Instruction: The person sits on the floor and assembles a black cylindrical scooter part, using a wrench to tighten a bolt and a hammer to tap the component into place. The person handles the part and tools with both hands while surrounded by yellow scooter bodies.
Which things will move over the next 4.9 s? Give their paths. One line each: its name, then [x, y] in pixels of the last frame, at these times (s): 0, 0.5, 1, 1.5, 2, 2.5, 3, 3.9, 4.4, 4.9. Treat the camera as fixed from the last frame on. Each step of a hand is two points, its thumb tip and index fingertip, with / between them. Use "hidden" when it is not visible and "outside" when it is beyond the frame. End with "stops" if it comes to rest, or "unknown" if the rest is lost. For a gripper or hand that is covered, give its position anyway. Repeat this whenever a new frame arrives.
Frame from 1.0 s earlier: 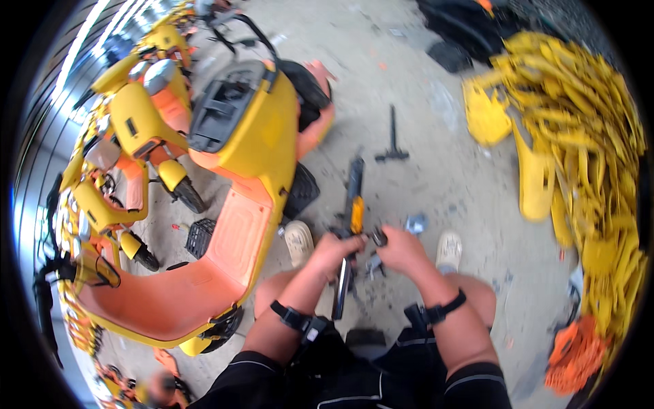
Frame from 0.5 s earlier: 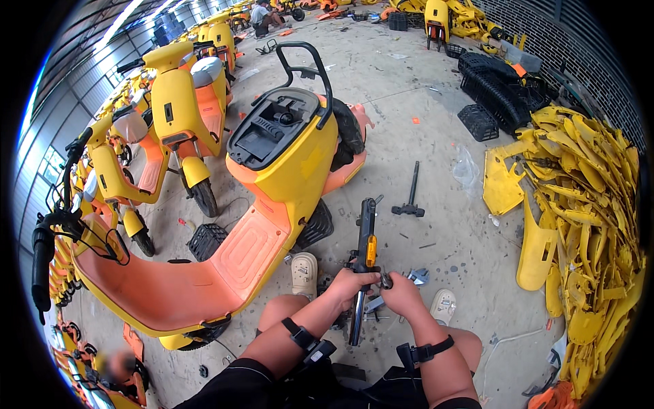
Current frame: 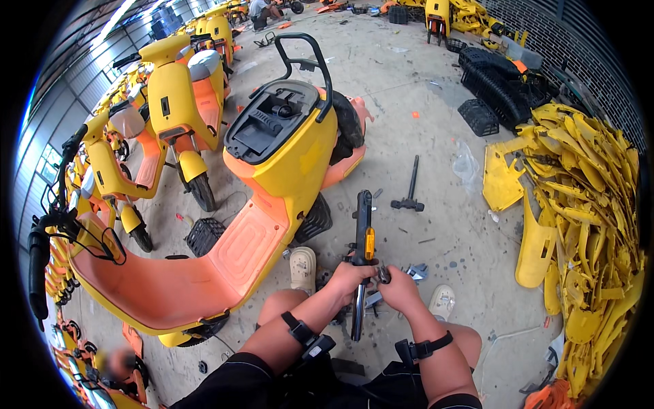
black scooter fork shock absorber with orange reflector: [362, 263] [355, 270] [354, 272] [358, 273] [359, 275] [361, 280] [367, 272] [367, 271] [366, 271] [366, 266]
adjustable wrench with black handle: [387, 278] [385, 282] [402, 275] [401, 292] [399, 293] [400, 286] [396, 271] [399, 276] [396, 276] [396, 270]
left hand: [376, 271]/[373, 259] [371, 274]/[367, 267] [367, 271]/[365, 270] [372, 275]/[371, 272] [374, 281]/[374, 275] [375, 285]/[376, 279] [378, 277]/[380, 274] [377, 276]/[378, 270] [376, 276]/[377, 270] [375, 270]/[377, 268]
right hand: [382, 284]/[387, 277] [382, 287]/[385, 276] [389, 271]/[395, 267] [379, 281]/[383, 276] [378, 285]/[380, 281] [385, 279]/[389, 274] [383, 271]/[389, 268] [384, 274]/[390, 272] [382, 273]/[389, 271] [383, 268]/[388, 267]

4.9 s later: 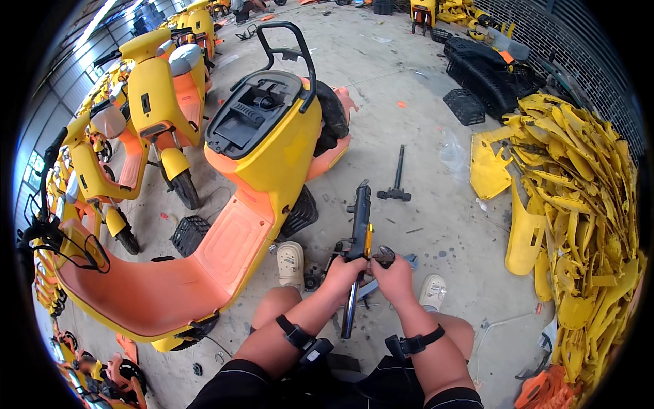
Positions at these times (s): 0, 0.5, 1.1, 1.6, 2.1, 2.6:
adjustable wrench with black handle: [387, 263] [397, 265] [399, 271] [385, 277] [377, 280] [379, 280]
left hand: [366, 264]/[368, 261] [364, 267]/[365, 262] [360, 277]/[363, 246] [358, 275]/[361, 248] [360, 276]/[361, 247] [365, 281]/[365, 249]
right hand: [374, 262]/[379, 260] [380, 260]/[384, 258] [381, 263]/[383, 261] [376, 273]/[381, 263] stops

